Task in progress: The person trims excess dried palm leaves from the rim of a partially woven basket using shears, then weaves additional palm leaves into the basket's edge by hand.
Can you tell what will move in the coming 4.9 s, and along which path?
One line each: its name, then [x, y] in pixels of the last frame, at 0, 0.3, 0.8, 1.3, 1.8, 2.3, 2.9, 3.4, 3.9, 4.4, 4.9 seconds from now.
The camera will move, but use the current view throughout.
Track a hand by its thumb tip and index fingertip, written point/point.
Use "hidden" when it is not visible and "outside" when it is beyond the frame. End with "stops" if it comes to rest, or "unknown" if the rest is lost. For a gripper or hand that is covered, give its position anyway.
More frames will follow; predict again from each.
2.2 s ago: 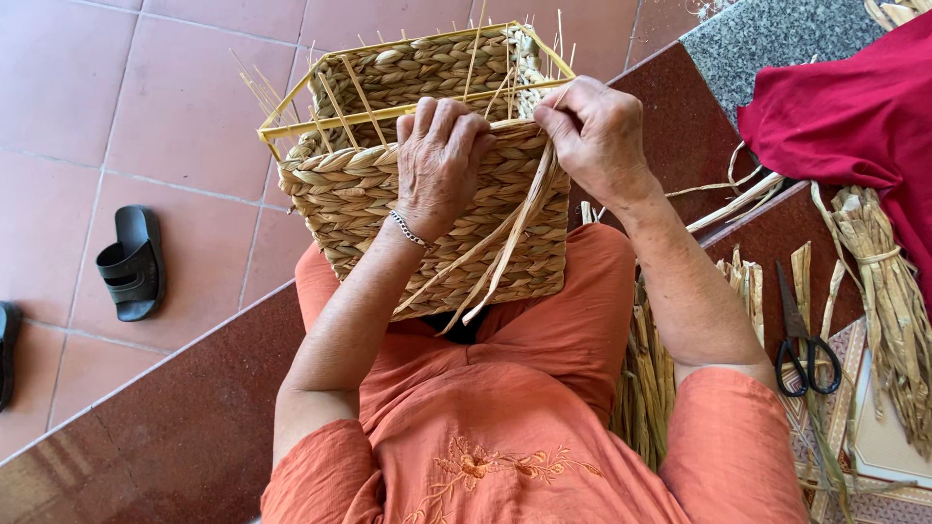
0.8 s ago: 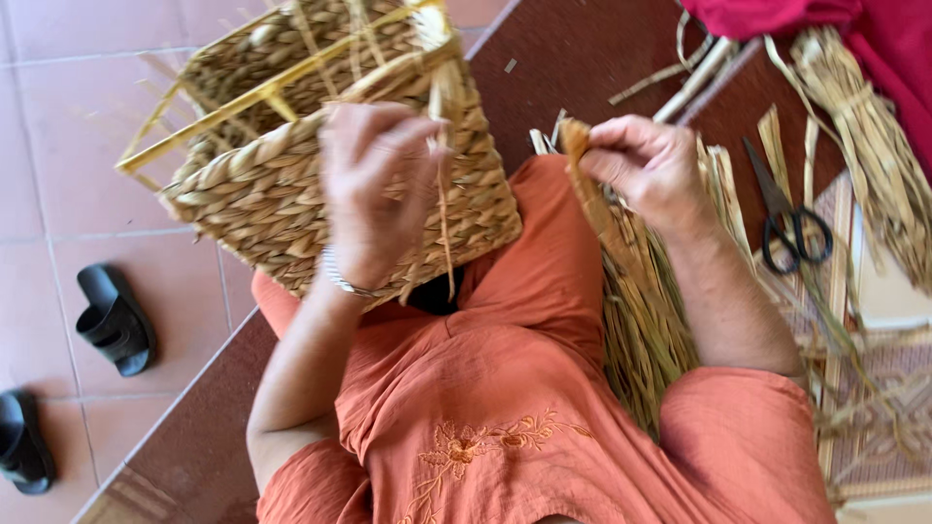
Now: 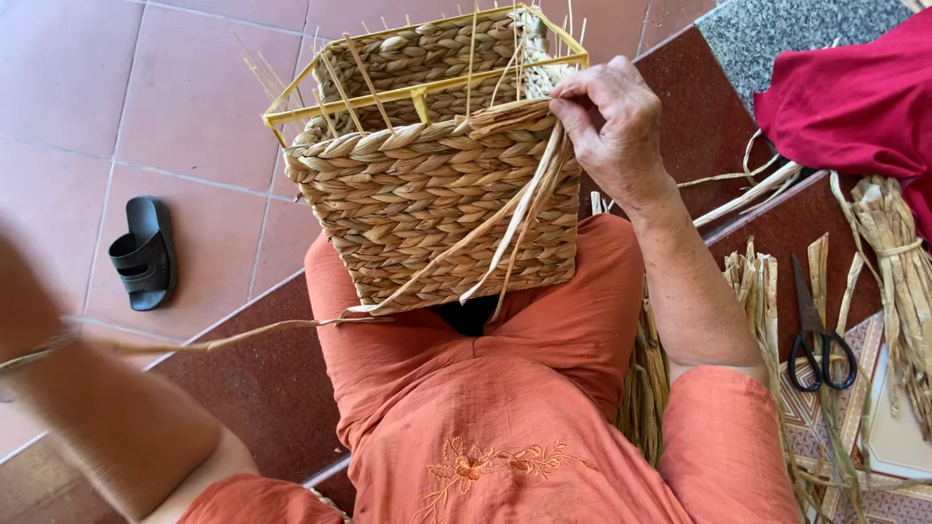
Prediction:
long dried palm leaf strip: [218, 342] [293, 199] [330, 190] [337, 205] [332, 215] [349, 257] [441, 251] [478, 234] [481, 210] [357, 180] [323, 62]
left hand: [57, 174]/[38, 165] [515, 142]/[506, 137] [541, 135]/[550, 115] [537, 208]/[550, 195] [496, 137]/[492, 117] [510, 119]/[503, 128] [426, 115]/[436, 93] [444, 179]/[444, 155] [468, 230]/[467, 203] [482, 189]/[499, 156] [515, 92]/[509, 89]
right hand: [550, 94]/[559, 95] [552, 132]/[565, 127] [558, 95]/[570, 98] [539, 96]/[529, 97] [535, 114]/[537, 106] [541, 118]/[534, 101] [519, 128]/[526, 119] [524, 99]/[535, 111] [509, 106]/[501, 96] [525, 120]/[528, 105] [535, 111]/[533, 92]

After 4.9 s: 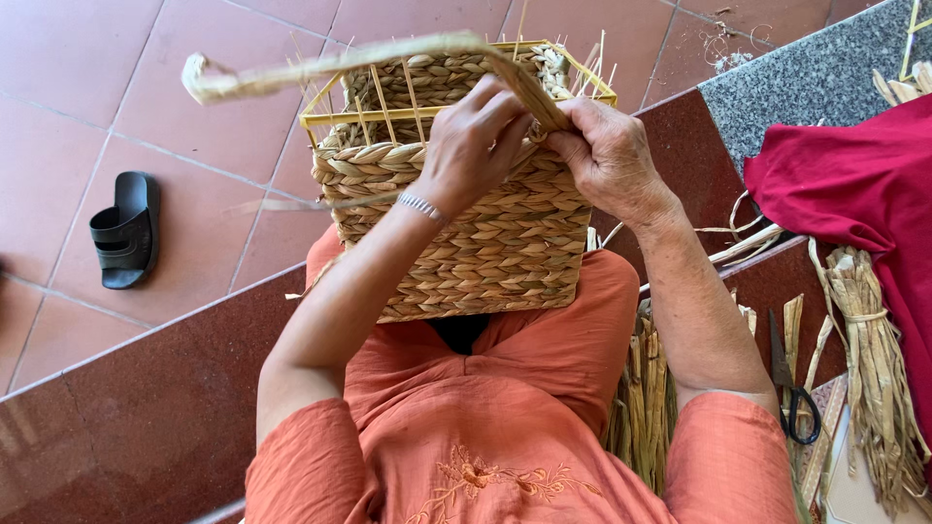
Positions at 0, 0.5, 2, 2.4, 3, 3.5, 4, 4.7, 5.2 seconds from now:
long dried palm leaf strip: [349, 61] [351, 143] [296, 235] [355, 185] [290, 208] [336, 206] [343, 270] [430, 220] [448, 213]
left hand: [530, 112]/[526, 108] [490, 164]/[498, 135] [408, 171]/[386, 177] [475, 227]/[453, 189] [425, 148]/[415, 151] [466, 122]/[478, 77] [476, 177]/[473, 175] [434, 111]/[423, 95] [433, 175]/[427, 168]
right hand: [549, 132]/[549, 114] [509, 128]/[508, 122] [501, 121]/[529, 78] [512, 94]/[506, 76] [518, 138]/[503, 121] [509, 137]/[499, 122] [494, 128]/[490, 113] [488, 118]/[507, 126] [489, 119]/[501, 128]

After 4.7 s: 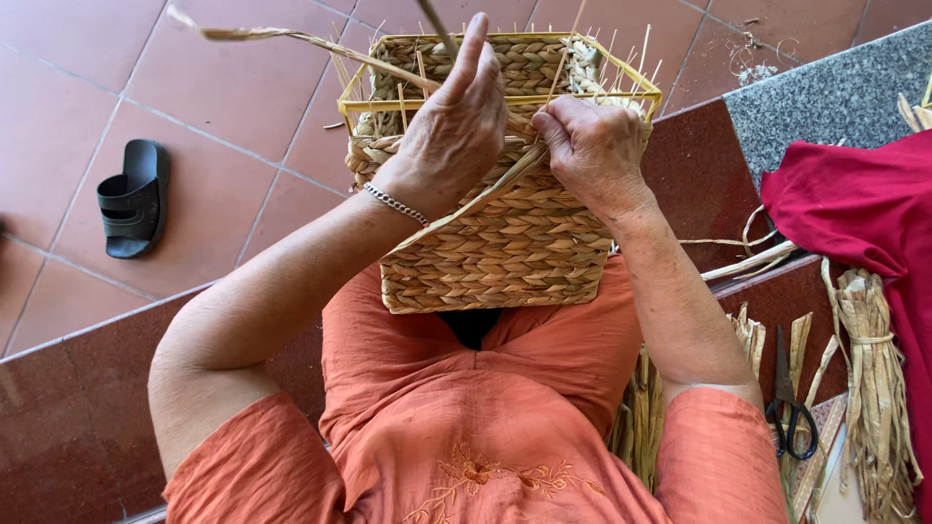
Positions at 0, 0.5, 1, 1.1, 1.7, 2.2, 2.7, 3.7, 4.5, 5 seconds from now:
long dried palm leaf strip: [459, 213] [479, 207] [472, 206] [466, 208] [447, 198] [329, 102] [510, 207] [519, 219] [426, 107] [401, 101]
left hand: [477, 102]/[469, 85] [466, 167]/[461, 159] [469, 174]/[441, 186] [462, 172]/[436, 186] [422, 212]/[426, 196] [293, 75]/[285, 60] [510, 199]/[522, 146] [520, 153]/[524, 154] [421, 42]/[389, 15] [381, 35]/[358, 23]
right hand: [530, 115]/[547, 125] [533, 116]/[543, 127] [537, 102]/[544, 88] [532, 94]/[522, 99] [526, 121]/[534, 122] [517, 148]/[524, 131] [534, 162]/[534, 131] [528, 194]/[529, 162] [535, 171]/[544, 155] [510, 147]/[514, 142]

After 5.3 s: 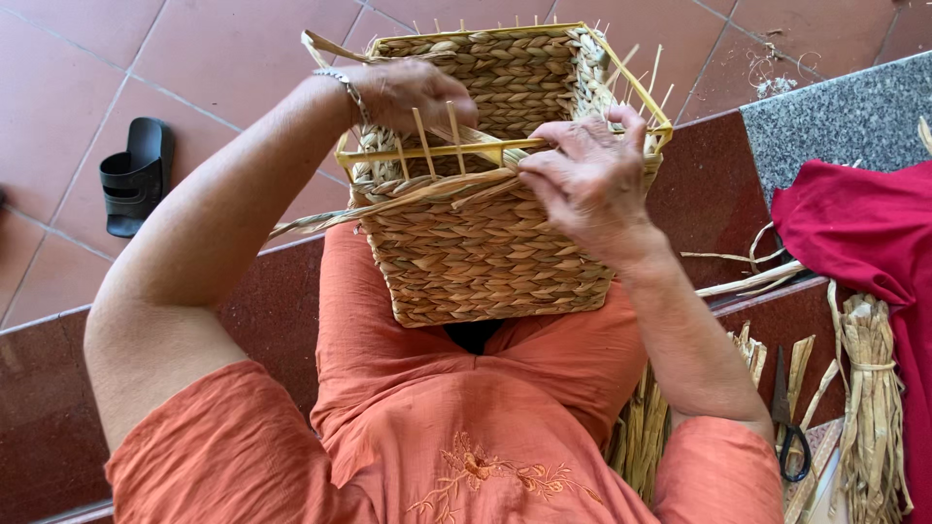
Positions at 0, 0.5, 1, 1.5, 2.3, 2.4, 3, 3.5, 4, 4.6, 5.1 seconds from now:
partially woven basket with yellow frame: [498, 175] [495, 184] [504, 182] [517, 180] [514, 169] [509, 165] [506, 173] [512, 171] [527, 169] [518, 162] [539, 164]
long dried palm leaf strip: [466, 135] [309, 90] [345, 92] [496, 117] [447, 208] [444, 218] [314, 164] [302, 172] [313, 184] [326, 213] [404, 235]
left hand: [470, 118]/[465, 116] [409, 165]/[412, 155] [430, 124]/[420, 125] [492, 81]/[503, 62] [411, 255]/[415, 226] [408, 257]/[416, 229] [292, 193]/[309, 171] [421, 193]/[424, 177] [458, 187]/[479, 179] [493, 193]/[489, 179] [559, 224]/[554, 202]
right hand: [523, 165]/[526, 159] [591, 108]/[565, 97] [559, 133]/[557, 109] [559, 131]/[553, 119] [544, 107]/[547, 107] [546, 106]/[548, 109] [556, 108]/[559, 98] [536, 166]/[509, 132] [512, 142]/[514, 133] [509, 133]/[500, 122] [559, 147]/[551, 134]

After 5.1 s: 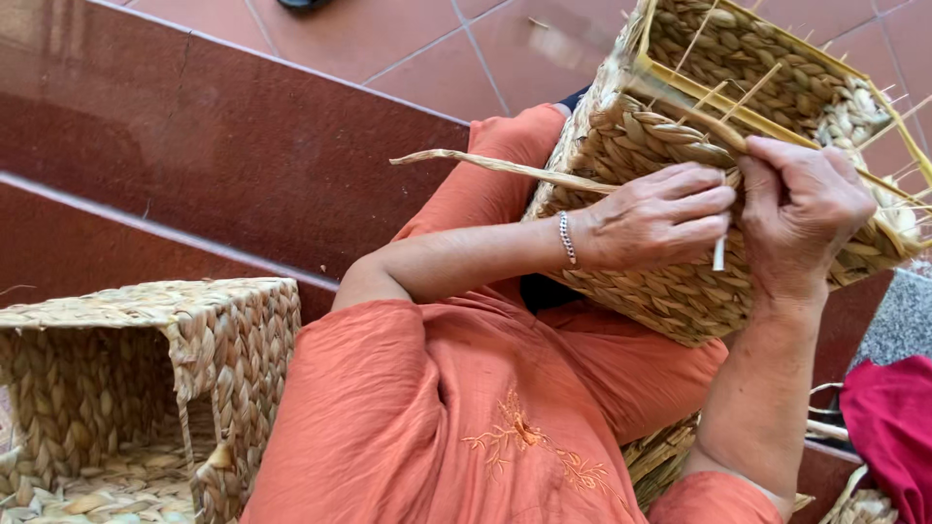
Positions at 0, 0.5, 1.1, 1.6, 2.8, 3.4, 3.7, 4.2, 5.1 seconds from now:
partially woven basket with yellow frame: [721, 167] [667, 138] [691, 148] [670, 143] [627, 140] [658, 152] [687, 161] [703, 171] [653, 148]
finished woven basket with handle slots: [146, 408] [146, 408] [142, 422] [132, 443] [65, 195] [126, 174] stops
long dried palm leaf strip: [532, 172] [535, 170] [527, 180] [520, 175] [543, 180] [521, 187] [561, 189] [577, 188] [576, 157]
left hand: [703, 236]/[719, 213] [549, 125]/[550, 101] [104, 265]/[42, 246] [119, 217]/[52, 191] [145, 179]/[80, 153] [352, 96]/[344, 75] [591, 141]/[608, 104] [543, 136]/[545, 121] [537, 114]/[551, 107]
right hand: [750, 159]/[756, 143] [651, 94]/[660, 121] [682, 125]/[688, 140] [682, 117]/[687, 134] [711, 149]/[710, 145] [685, 139]/[684, 141] [680, 127]/[684, 128] [689, 119]/[722, 115] [732, 390]/[735, 392]

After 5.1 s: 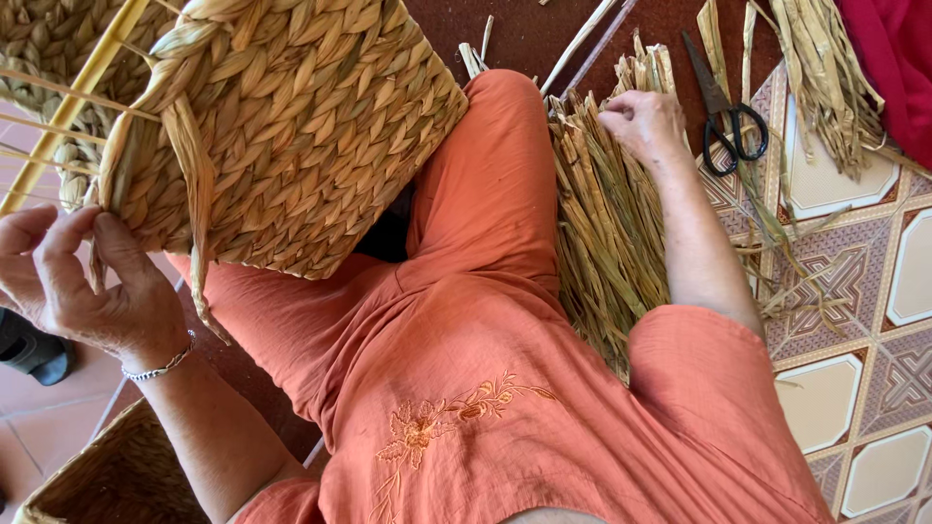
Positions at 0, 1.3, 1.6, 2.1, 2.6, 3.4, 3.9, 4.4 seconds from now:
partially woven basket with yellow frame: [233, 109] [215, 106] [182, 122] [205, 104] [207, 99] [191, 108] [212, 104] [226, 83]
long dried palm leaf strip: [197, 204] [206, 241] [161, 315] [173, 310] [215, 224] [157, 317] [191, 209] [200, 177]
long dried palm leaf strip: hidden [40, 449] outside outside outside [18, 264] [180, 281] [70, 287]
left hand: [108, 237]/[99, 225] outside [144, 163]/[100, 161] [175, 158]/[136, 126] [180, 285]/[167, 271] [157, 172]/[132, 164] [76, 206]/[63, 216] [178, 246]/[136, 241]
right hand: [606, 116]/[611, 113] [178, 98]/[153, 79] [176, 120]/[175, 117] [174, 97]/[180, 89] [143, 101]/[118, 109] [141, 115]/[117, 110] [133, 129]/[147, 123] [134, 101]/[143, 99]

